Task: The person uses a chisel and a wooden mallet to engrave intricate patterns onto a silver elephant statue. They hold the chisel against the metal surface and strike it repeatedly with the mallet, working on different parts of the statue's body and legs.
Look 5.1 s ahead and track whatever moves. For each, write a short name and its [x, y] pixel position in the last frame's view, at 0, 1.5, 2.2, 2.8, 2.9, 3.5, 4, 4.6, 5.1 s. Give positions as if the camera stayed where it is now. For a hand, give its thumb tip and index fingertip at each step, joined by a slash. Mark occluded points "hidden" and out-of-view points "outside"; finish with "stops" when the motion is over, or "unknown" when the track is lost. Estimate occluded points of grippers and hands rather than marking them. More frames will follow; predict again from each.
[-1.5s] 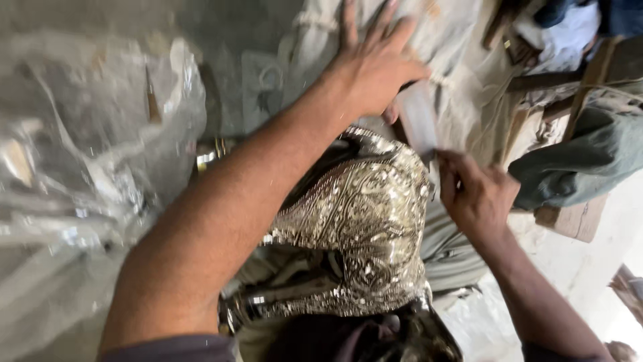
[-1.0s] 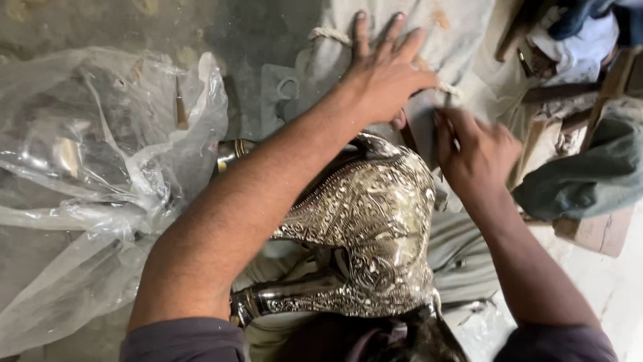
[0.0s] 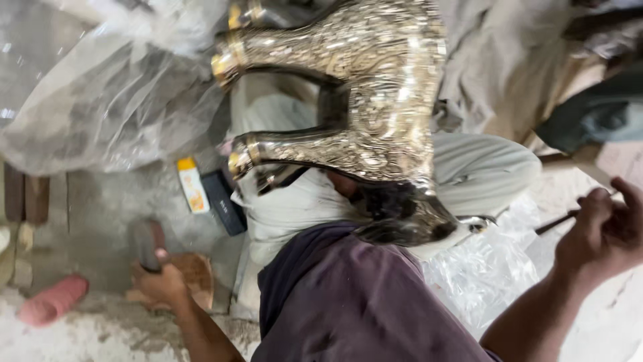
wooden mallet stick: hidden hidden [629, 146] [567, 193] [552, 198] [575, 224] [505, 207] [566, 221] [550, 196]
small metal chisel: [558, 222] [244, 214] [374, 176] [456, 186] [457, 191] [468, 188] [465, 190] [453, 200] [351, 173]
rectangular sharpening stone: [150, 245] hidden [238, 255] stops
left hand: [167, 245]/[140, 257] [254, 205]/[238, 193] [392, 188]/[387, 151] [433, 169]/[470, 178] [434, 173]/[464, 180] [431, 173]/[461, 174] [427, 171]/[451, 173] [416, 179]/[450, 184] [373, 180]/[359, 164]
right hand: [599, 201]/[610, 188] [385, 155]/[376, 123] [548, 178]/[582, 146] [521, 226]/[551, 197] [525, 226]/[557, 204] [513, 236]/[537, 219] [514, 230]/[536, 216] [510, 221]/[522, 212] [533, 224]/[559, 204]

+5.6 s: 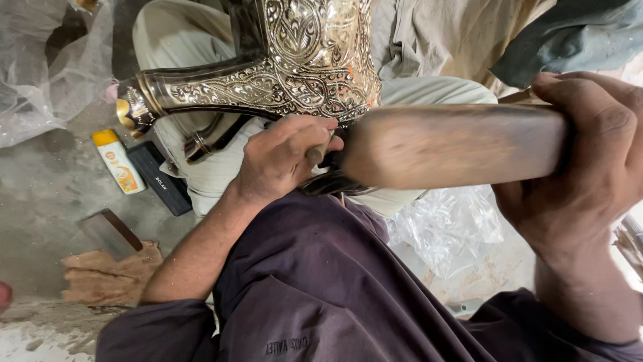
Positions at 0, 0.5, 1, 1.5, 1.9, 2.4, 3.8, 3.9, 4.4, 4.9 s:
wooden mallet stick: [492, 143] [462, 199] [451, 159] [435, 155] [436, 173] [445, 172] [416, 149] [449, 125] [459, 125] [429, 140]
left hand: [331, 145]/[324, 131] [338, 145]/[324, 145] [339, 151]/[329, 146] [334, 154]/[323, 141] [327, 154]/[314, 136] [330, 168]/[310, 133] [314, 159]/[304, 134] [312, 153]/[303, 136] [312, 154]/[309, 142] [308, 152]/[299, 133]
right hand: [509, 127]/[558, 107] [473, 133]/[493, 105] [478, 134]/[496, 97] [479, 127]/[493, 101] [483, 109]/[494, 97] [467, 108]/[474, 96] [436, 106]/[443, 90] [459, 93]/[450, 84] [422, 95]/[443, 82] [432, 97]/[439, 86]

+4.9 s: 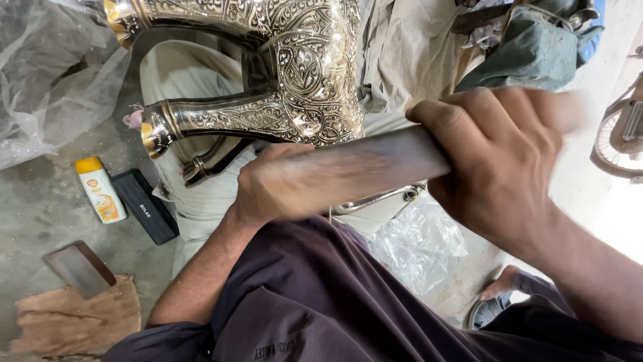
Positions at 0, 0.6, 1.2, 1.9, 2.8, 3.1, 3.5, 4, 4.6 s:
wooden mallet stick: [422, 153] [426, 149] [393, 166] [388, 174] [430, 138] [405, 142] [430, 135] [432, 133] [393, 148]
right hand: [421, 120]/[428, 111] [406, 127]/[418, 112] [411, 125]/[419, 118] [398, 124]/[415, 106] [413, 116]/[425, 108] [406, 118]/[417, 108] [420, 104]/[431, 109] [420, 105]/[422, 97] [401, 124]/[414, 105]

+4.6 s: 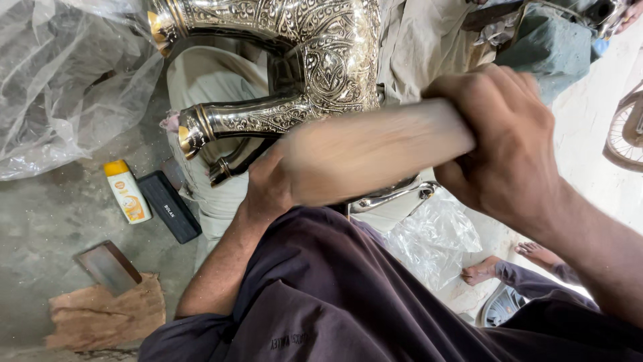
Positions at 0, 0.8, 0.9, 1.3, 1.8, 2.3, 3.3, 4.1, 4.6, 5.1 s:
wooden mallet stick: [412, 143] [429, 120] [422, 128] [377, 119] [381, 133] [374, 126] [440, 59] [456, 70] [422, 80] [392, 115]
small metal chisel: hidden [272, 155] [280, 170] [247, 177] [210, 184] [179, 191] [142, 199] [213, 178] [306, 164] [307, 157]
white and yellow lotion bottle: [127, 191] [127, 191] [127, 191] [127, 191] [127, 191] [127, 191] [109, 199] [119, 204] stops
black rectangular case: [170, 206] [170, 206] [170, 206] [170, 206] [170, 206] [170, 206] [183, 260] [172, 267] stops
left hand: [314, 171]/[305, 151] [300, 162]/[274, 144] [304, 153]/[291, 140] [306, 156]/[298, 145] [312, 170]/[303, 155] [183, 184]/[183, 177] [147, 212]/[136, 205] [252, 175]/[214, 168] [331, 163]/[306, 148] [327, 159]/[307, 149]
right hand: [419, 119]/[433, 101] [452, 107]/[451, 89] [448, 109]/[451, 88] [424, 109]/[424, 82] [417, 98]/[420, 97] [418, 131]/[414, 104] [429, 115]/[426, 121] [418, 128]/[436, 97] [410, 128]/[435, 113] [435, 108]/[428, 78]

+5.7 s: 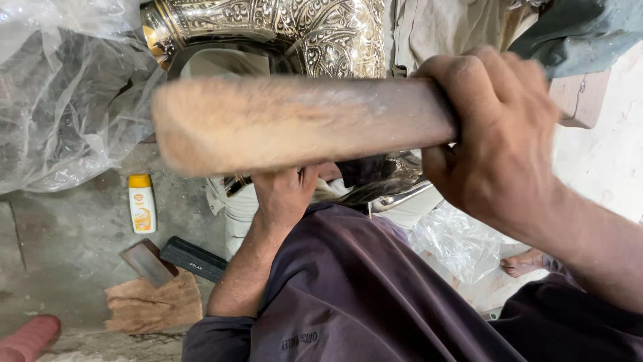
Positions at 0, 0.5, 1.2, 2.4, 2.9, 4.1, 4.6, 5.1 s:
wooden mallet stick: [367, 116] [403, 128] [363, 128] [408, 133] [377, 153] [355, 137] [289, 163] [280, 164]
left hand: [311, 157]/[307, 150] [313, 162]/[308, 149] [308, 155]/[308, 151] [314, 164]/[315, 153] [320, 182]/[310, 158] [304, 164]/[301, 150] stops
right hand: [427, 93]/[434, 84] [403, 98]/[424, 94] [395, 102]/[421, 87] [392, 108]/[412, 98] [363, 119]/[385, 105] [341, 104]/[365, 93] [354, 115]/[368, 98] [358, 93]/[363, 87]

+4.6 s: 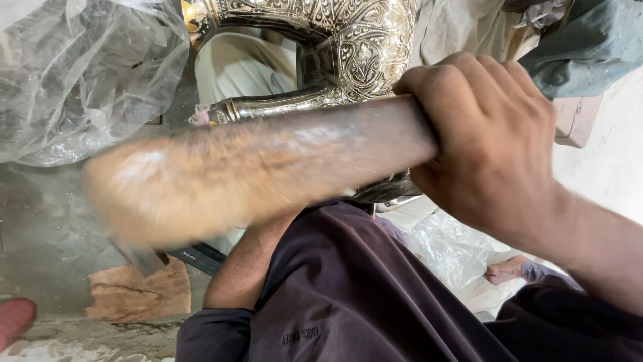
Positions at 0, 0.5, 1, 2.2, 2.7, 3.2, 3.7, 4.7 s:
wooden mallet stick: [332, 151] [327, 150] [380, 126] [333, 117] [331, 134] [347, 134] [342, 141] [326, 149]
left hand: [322, 157]/[320, 143] [320, 157]/[317, 148] [316, 151]/[309, 144] [313, 149]/[311, 143] [312, 156]/[312, 148] [312, 159]/[308, 149] [311, 159]/[306, 146] [305, 153]/[303, 148]
right hand: [402, 110]/[420, 96] [412, 89]/[424, 82] [412, 99]/[414, 96] [399, 70]/[398, 74] [378, 84]/[386, 75] [365, 92]/[388, 87] [357, 93]/[371, 91] [334, 99]/[361, 91]

